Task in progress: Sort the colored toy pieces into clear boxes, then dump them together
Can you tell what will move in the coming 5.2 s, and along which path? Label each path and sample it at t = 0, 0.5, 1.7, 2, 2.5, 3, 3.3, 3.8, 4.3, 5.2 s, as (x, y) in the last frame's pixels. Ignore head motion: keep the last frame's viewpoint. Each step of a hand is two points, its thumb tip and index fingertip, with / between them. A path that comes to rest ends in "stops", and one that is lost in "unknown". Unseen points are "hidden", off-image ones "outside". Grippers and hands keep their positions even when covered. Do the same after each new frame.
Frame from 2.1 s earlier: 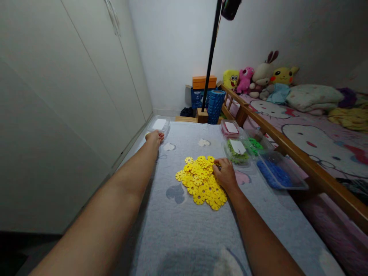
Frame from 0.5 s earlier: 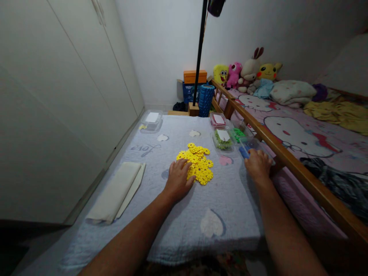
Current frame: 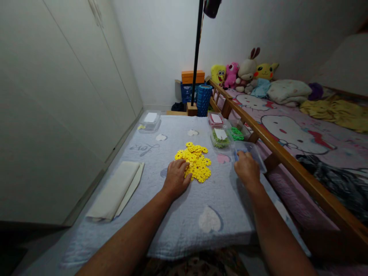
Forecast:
frosted clear plastic box: (247, 158) (236, 164) (221, 167) (220, 166) (220, 169) (220, 170) (220, 168) (219, 165) (217, 164) (187, 149)
frosted clear plastic lid: (248, 155) (237, 161) (222, 164) (221, 163) (220, 166) (221, 167) (220, 165) (222, 152) (220, 148) (206, 145)
blue snowflake toy pieces: (240, 156) (233, 168) (218, 168) (217, 168) (217, 170) (219, 170) (218, 170) (216, 165) (214, 164) (189, 151)
left hand: (190, 174)/(190, 165) (196, 175)/(197, 167) (211, 185)/(208, 168) (211, 186)/(206, 165) (211, 184)/(209, 164) (212, 183)/(210, 165) (210, 182)/(209, 165) (208, 177)/(208, 165) (205, 165)/(203, 164) (184, 155)/(181, 161)
right hand: (241, 160)/(237, 156) (235, 156)/(234, 152) (230, 149)/(230, 141) (228, 152)/(229, 143) (226, 153)/(226, 146) (234, 152)/(235, 146) (229, 157)/(228, 150) (233, 152)/(234, 147) (232, 151)/(233, 148) (213, 161)/(215, 161)

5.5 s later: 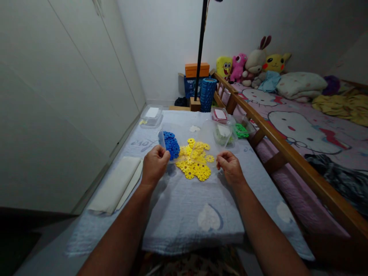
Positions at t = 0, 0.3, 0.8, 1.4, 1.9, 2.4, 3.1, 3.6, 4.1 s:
frosted clear plastic box: (170, 143) (168, 142) (185, 150) (185, 154) (185, 150) (188, 139) (196, 142) (200, 152) (199, 151)
frosted clear plastic lid: (216, 143) (217, 142) (219, 143) (222, 138) (223, 137) (223, 136) (218, 139) (203, 146) (200, 147)
blue snowflake toy pieces: (171, 145) (169, 145) (187, 153) (188, 163) (182, 158) stops
left hand: (168, 152)/(165, 158) (164, 152)/(162, 157) (178, 152)/(179, 154) (180, 148)/(180, 152) (185, 147)/(182, 152) (183, 143)/(180, 150) (187, 153)/(182, 160) (190, 156)/(186, 164) (194, 163)/(187, 163)
right hand: (216, 158)/(219, 158) (216, 158)/(219, 158) (218, 157)/(220, 158) (221, 156)/(224, 156) (222, 155)/(225, 155) (222, 154)/(225, 154) (219, 156)/(221, 155) (213, 159)/(214, 158) (211, 158)/(213, 156)

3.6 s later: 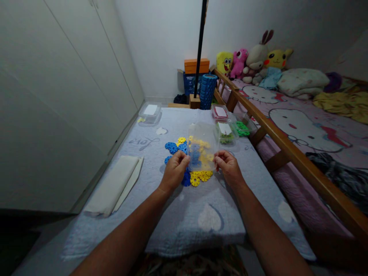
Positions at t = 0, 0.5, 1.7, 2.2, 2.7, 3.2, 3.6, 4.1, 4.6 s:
frosted clear plastic box: (201, 151) (199, 150) (196, 146) (196, 143) (164, 115) (145, 104) stops
frosted clear plastic lid: (204, 145) (200, 146) (197, 143) (196, 139) (164, 112) (145, 100) stops
left hand: (190, 156)/(186, 164) (195, 162)/(187, 162) (189, 157)/(183, 164) (193, 160)/(187, 164) (160, 132)/(155, 134) (141, 111)/(139, 110) (142, 110)/(140, 109) stops
right hand: (214, 158)/(215, 157) (212, 157)/(214, 155) (207, 161)/(209, 153) (204, 161)/(207, 151) (206, 161)/(207, 154) (206, 162)/(206, 156) stops

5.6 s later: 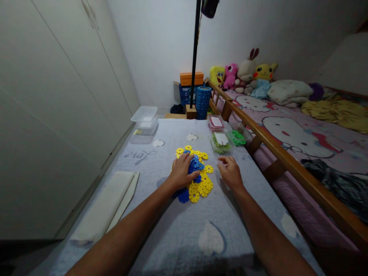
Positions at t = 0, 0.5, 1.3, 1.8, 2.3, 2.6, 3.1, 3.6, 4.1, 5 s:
blue snowflake toy pieces: (190, 172) (187, 169) (181, 172) stops
glossy clear plastic box: (221, 144) (220, 148) (220, 155) (219, 156) (215, 162) (210, 166) (206, 167) (205, 168) (204, 175) (203, 175)
clear lid with white label: (221, 139) (221, 143) (220, 150) (220, 150) (215, 158) (210, 162) (207, 162) (206, 164) (204, 169) (203, 170)
light green snowflake toy pieces: (220, 146) (220, 150) (219, 155) (219, 157) (214, 164) (209, 168) (206, 169) (205, 171) (203, 176) (203, 177)
left hand: (198, 173)/(194, 157) (197, 205)/(195, 176) (213, 180)/(209, 163) (221, 176)/(217, 159) (207, 169)/(201, 156) (201, 173)/(196, 160) (199, 172)/(193, 162) (200, 171)/(193, 161) (192, 158)/(189, 154) (189, 153)/(187, 156)

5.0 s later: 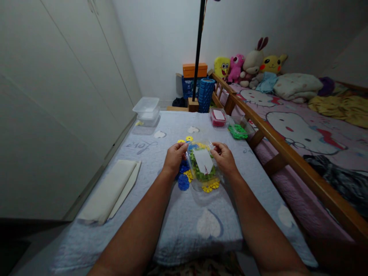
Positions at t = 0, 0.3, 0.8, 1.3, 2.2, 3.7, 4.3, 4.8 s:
glossy clear plastic box: (203, 166) (202, 167) (202, 167) (204, 166) (198, 159) (187, 141) (196, 140) (191, 142)
clear lid with white label: (204, 161) (203, 162) (204, 160) (205, 157) (208, 152) (215, 148) (217, 147) (219, 146)
light green snowflake toy pieces: (203, 168) (202, 169) (202, 168) (203, 166) (198, 160) (190, 145) (198, 144) (197, 151)
left hand: (190, 144)/(188, 147) (190, 145)/(186, 148) (191, 145)/(187, 145) (191, 149)/(189, 144) (192, 164)/(187, 168) (179, 147)/(178, 149) (189, 145)/(190, 144) (182, 151)/(183, 154)
right hand: (211, 150)/(211, 145) (210, 150)/(210, 146) (212, 149)/(212, 143) (215, 147)/(215, 141) (217, 146)/(218, 147) (226, 150)/(227, 146) (228, 149)/(230, 146) (229, 147)/(231, 146)

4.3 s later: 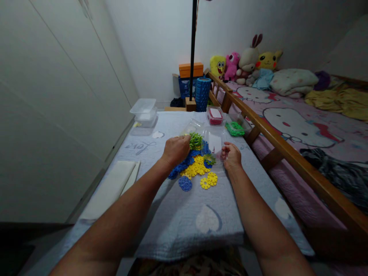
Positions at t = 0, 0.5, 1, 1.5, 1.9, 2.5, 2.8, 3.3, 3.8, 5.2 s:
glossy clear plastic box: (193, 138) (188, 141) (172, 122) (180, 126) (192, 145) (195, 150) (195, 151) (191, 148) (183, 144) (186, 141)
clear lid with white label: (214, 144) (216, 143) (214, 141) (212, 139) (203, 144) (199, 149) (197, 149) (192, 145) (184, 142) (186, 138)
light green snowflake toy pieces: (195, 143) (194, 149) (189, 148) stops
left hand: (186, 144)/(187, 143) (179, 150)/(181, 153) (172, 140)/(170, 147) (178, 148)/(176, 154) (192, 157)/(187, 164) (189, 154)/(185, 164) (194, 161)/(184, 165) (187, 158)/(180, 162) (181, 153)/(174, 158) (178, 152)/(173, 156)
right hand: (225, 146)/(226, 143) (225, 144)/(227, 143) (222, 143)/(224, 141) (219, 143)/(221, 140) (214, 145)/(215, 143) (211, 147)/(212, 145) (209, 148)/(209, 147) (206, 146)/(207, 145) (198, 153)/(200, 147) (193, 154)/(199, 146)

